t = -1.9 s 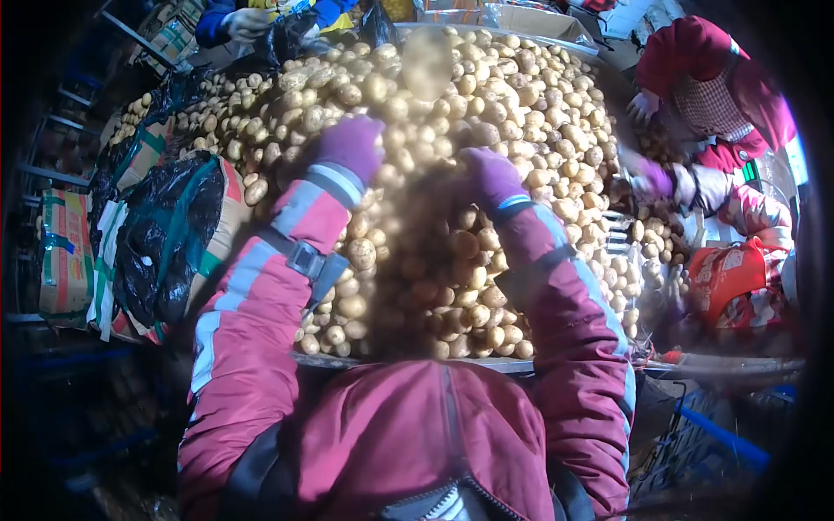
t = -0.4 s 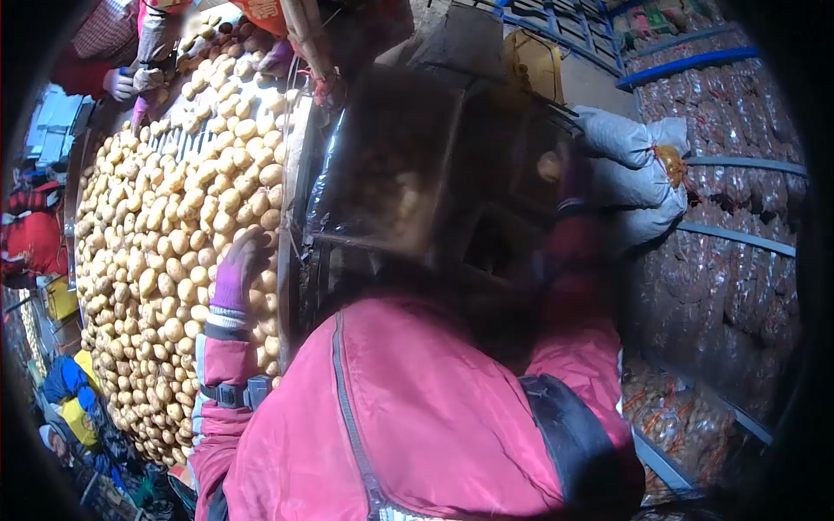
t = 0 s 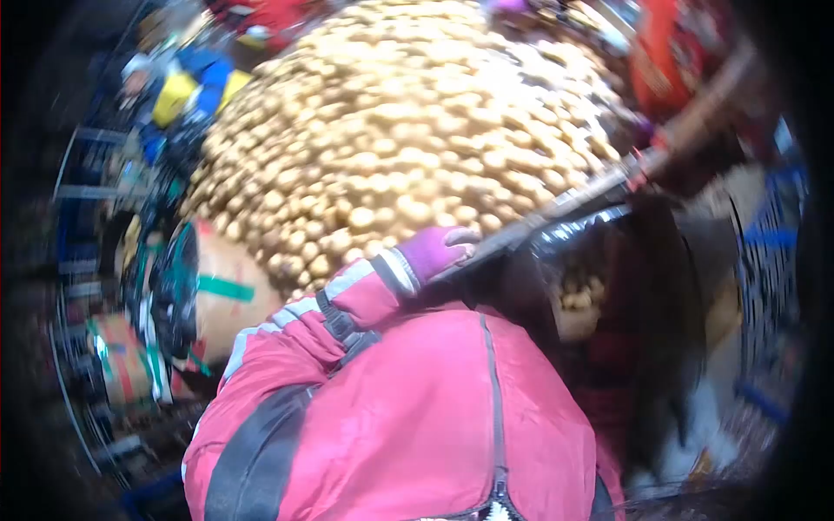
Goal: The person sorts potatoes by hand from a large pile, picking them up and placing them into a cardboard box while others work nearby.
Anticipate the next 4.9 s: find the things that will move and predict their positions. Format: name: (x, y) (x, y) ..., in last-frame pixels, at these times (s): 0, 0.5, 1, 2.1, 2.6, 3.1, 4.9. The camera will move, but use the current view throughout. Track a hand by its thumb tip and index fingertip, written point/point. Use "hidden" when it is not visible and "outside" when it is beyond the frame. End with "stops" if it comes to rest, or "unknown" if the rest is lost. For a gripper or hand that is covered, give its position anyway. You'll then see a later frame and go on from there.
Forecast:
yellow potato: hidden hidden hidden (290, 213) (356, 196) (517, 250) hidden
left hand: (459, 259)/(472, 250) (291, 176)/(280, 152) (284, 282)/(287, 272) (275, 205)/(298, 201) (346, 194)/(349, 179) (517, 264)/(528, 245) (310, 238)/(333, 231)
right hand: (620, 264)/(617, 252) (412, 218)/(406, 215) (295, 199)/(293, 184) (356, 176)/(354, 162) (389, 200)/(381, 177) (526, 238)/(506, 230) (366, 241)/(358, 234)

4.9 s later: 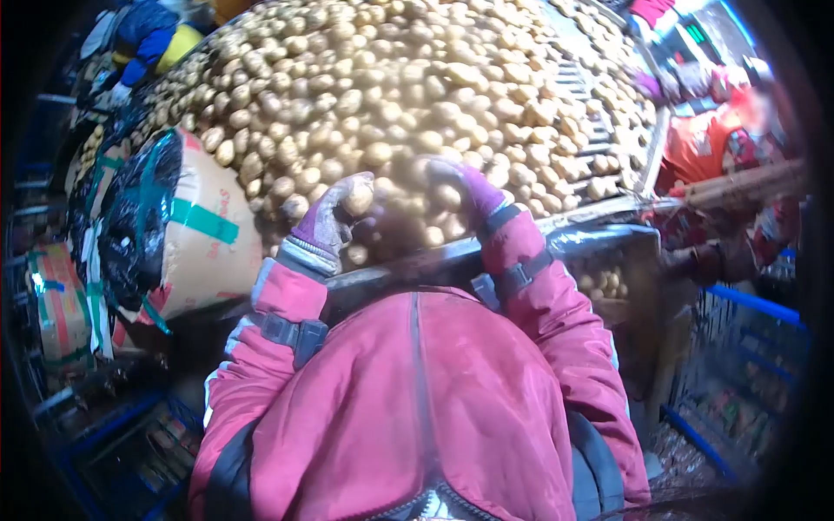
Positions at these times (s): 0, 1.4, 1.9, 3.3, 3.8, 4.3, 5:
left hand: (348, 178)/(372, 177) (460, 82)/(453, 61) (495, 125)/(493, 107) (559, 163)/(559, 157) (530, 122)/(533, 121) (505, 39)/(504, 33) (449, 25)/(460, 42)
right hand: (425, 199)/(416, 189) (548, 141)/(544, 136) (541, 163)/(535, 149) (589, 196)/(582, 187) (608, 168)/(605, 157) (540, 103)/(541, 101) (526, 68)/(529, 65)

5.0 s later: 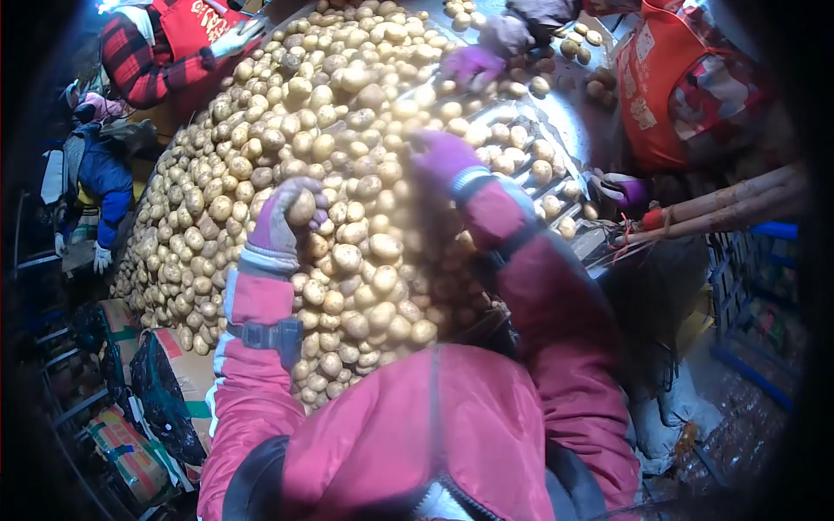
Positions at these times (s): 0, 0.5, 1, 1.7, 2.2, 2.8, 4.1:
brownish potato: (301, 207) (312, 244) (516, 304) hidden hidden hidden hidden
yellow potato: hidden (480, 190) (526, 336) hidden hidden hidden hidden
left hand: (290, 180)/(316, 184) (312, 212)/(334, 205) (501, 320)/(507, 304) (490, 303)/(495, 286) (329, 223)/(328, 206) (379, 221)/(365, 189) (369, 169)/(357, 137)
right hand: (413, 153)/(418, 141) (463, 162)/(454, 163) (517, 315)/(510, 304) (639, 377)/(640, 368) (542, 297)/(540, 280) (437, 235)/(432, 214) (437, 240)/(438, 218)

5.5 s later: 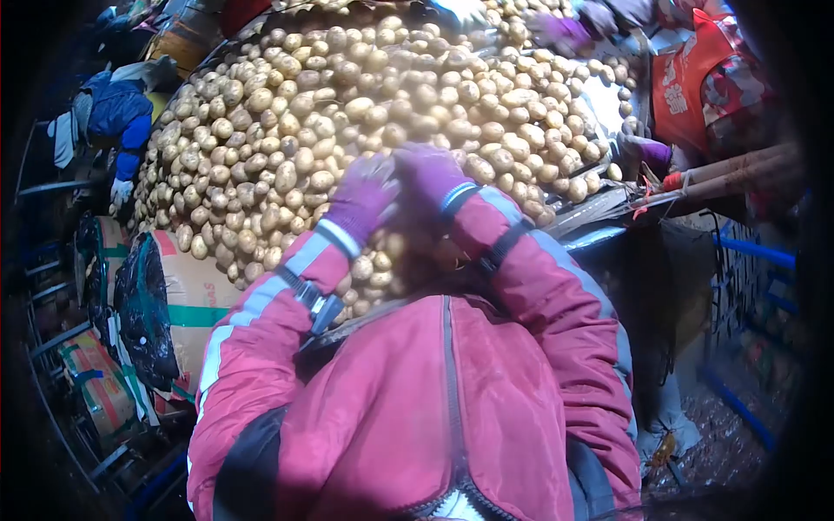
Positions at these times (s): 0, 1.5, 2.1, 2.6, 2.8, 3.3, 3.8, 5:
yellow potato: hidden (431, 179) (449, 232) (571, 297) (599, 314) hidden hidden hidden
yellow potato: hidden hidden (326, 167) (562, 258) (611, 283) hidden hidden hidden
left hand: (391, 206)/(395, 180) (305, 181)/(295, 154) (336, 184)/(330, 150) (495, 281)/(503, 240) (497, 283)/(505, 253) (322, 201)/(312, 176) (320, 184)/(317, 166) (369, 102)/(371, 92)
right hand: (400, 180)/(401, 166) (433, 191)/(429, 170) (438, 216)/(425, 210) (562, 281)/(549, 263) (606, 291)/(600, 277) (516, 239)/(502, 225) (379, 242)/(372, 237) (425, 219)/(414, 207)

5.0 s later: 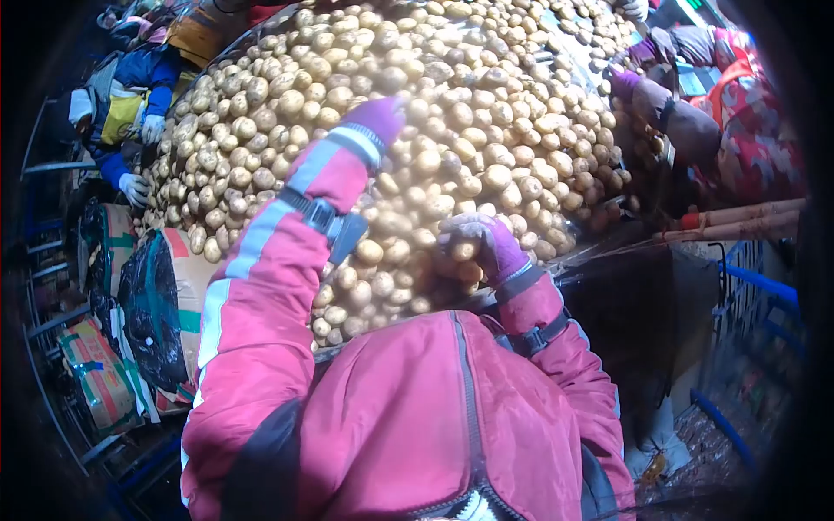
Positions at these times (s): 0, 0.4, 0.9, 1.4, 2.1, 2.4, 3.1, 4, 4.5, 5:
yellow potato: (464, 250) (481, 264) (489, 269) (556, 312) (605, 331) hidden hidden hidden hidden hidden
yellow potato: hidden hidden (467, 252) (550, 289) (616, 308) hidden hidden hidden hidden hidden
yellow potato: hidden hidden hidden hidden hidden hidden hidden (517, 258) (523, 274) (528, 289)
left hand: (404, 116)/(405, 105) (403, 146)/(397, 132) (471, 215)/(474, 195) (527, 187)/(529, 182) (540, 307)/(549, 282) (355, 238)/(341, 206) (430, 210)/(402, 161) (402, 261)/(395, 236) (381, 237)/(374, 217) (441, 256)/(440, 227)
right hand: (454, 244)/(445, 232) (476, 236)/(459, 231) (486, 232)/(460, 224) (578, 275)/(546, 261) (626, 315)/(628, 300) (571, 269)/(563, 253) (592, 224)/(600, 205) (513, 250)/(507, 235) (455, 292)/(438, 273) (531, 259)/(517, 245)

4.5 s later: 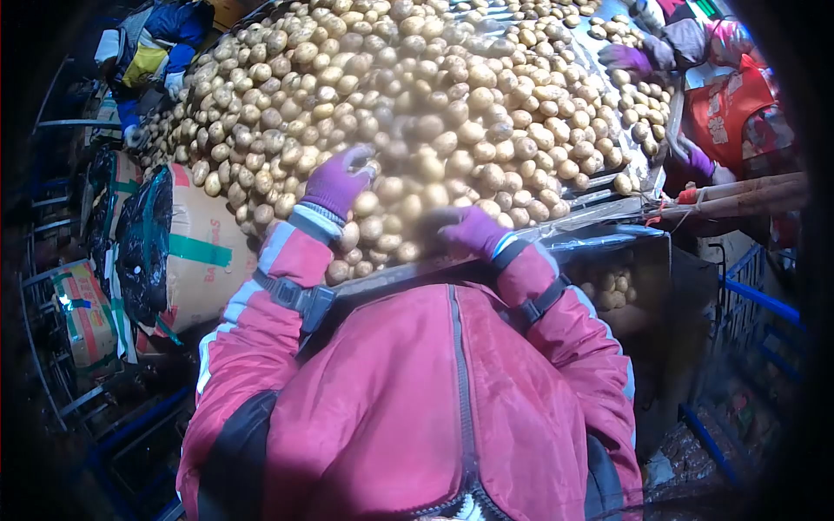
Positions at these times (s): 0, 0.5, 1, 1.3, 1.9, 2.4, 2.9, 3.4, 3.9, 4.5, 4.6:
yellow potato: (512, 220) (517, 237) (518, 279) (566, 316) hidden hidden hidden hidden hidden hidden hidden
yellow potato: hidden hidden (485, 191) (564, 289) hidden hidden hidden hidden hidden hidden hidden
left hand: (373, 172)/(369, 155) (430, 196)/(431, 168) (492, 210)/(483, 186) (543, 290)/(556, 254) (374, 224)/(374, 205) (373, 216)/(356, 184) (343, 192)/(345, 170) (330, 212)/(332, 186) (340, 212)/(344, 185) (347, 214)/(338, 183) (361, 216)/(350, 184)
right hand: (441, 234)/(427, 215) (520, 205)/(508, 193) (518, 256)/(514, 238) (575, 294)/(558, 277) (537, 227)/(525, 216) (374, 255)/(366, 252) (413, 221)/(400, 216) (438, 225)/(427, 217) (442, 230)/(433, 221) (455, 232)/(442, 223) (454, 228)/(441, 218)

